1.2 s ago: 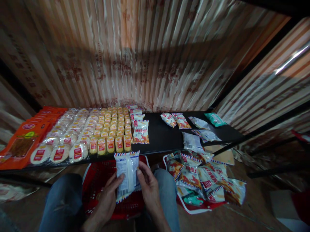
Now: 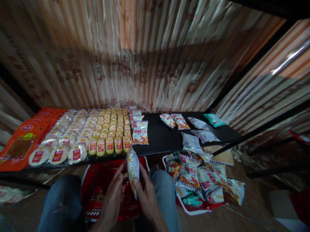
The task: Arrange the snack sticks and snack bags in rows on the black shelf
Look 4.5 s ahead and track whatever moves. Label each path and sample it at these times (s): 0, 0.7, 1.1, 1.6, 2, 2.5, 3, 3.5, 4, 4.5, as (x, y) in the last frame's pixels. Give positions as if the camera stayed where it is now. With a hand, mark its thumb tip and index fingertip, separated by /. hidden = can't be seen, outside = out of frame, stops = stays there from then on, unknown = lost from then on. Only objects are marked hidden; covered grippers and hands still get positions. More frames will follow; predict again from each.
white snack bag with striped edges: (133, 171) (146, 161) (148, 156) (149, 142) (144, 136) stops
left hand: (123, 172)/(125, 163) (140, 175)/(140, 163) (142, 174)/(144, 161) (144, 161)/(146, 148) (140, 152)/(142, 140) (141, 155)/(144, 143) (140, 156)/(145, 144) (140, 156)/(146, 145) stops
right hand: (134, 178)/(137, 162) (152, 166)/(147, 157) (152, 160)/(151, 151) (150, 147)/(150, 142) (148, 139)/(148, 134) (148, 137)/(150, 132) (147, 137)/(151, 130) (147, 134)/(150, 128) (145, 131)/(148, 124) (149, 132)/(151, 126)

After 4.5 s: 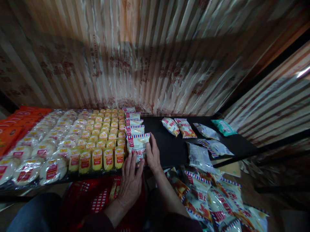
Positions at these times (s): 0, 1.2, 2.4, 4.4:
left hand: (137, 173)/(143, 160) (139, 179)/(139, 162) (141, 179)/(143, 163) (95, 231)/(98, 231)
right hand: (147, 143)/(150, 134) (141, 149)/(146, 140) (144, 147)/(149, 139) (109, 217)/(104, 219)

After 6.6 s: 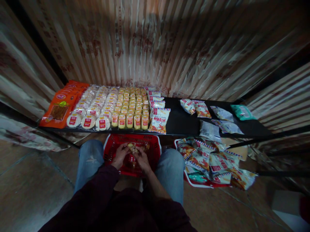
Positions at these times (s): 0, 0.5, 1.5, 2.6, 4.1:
small yellow wrapped snack stick: (131, 147) (133, 151) (132, 149) (114, 123) (116, 118)
left hand: (130, 146)/(128, 145) (130, 147)/(131, 146) (128, 148)/(131, 144) (113, 136)/(111, 125) (117, 125)/(115, 117)

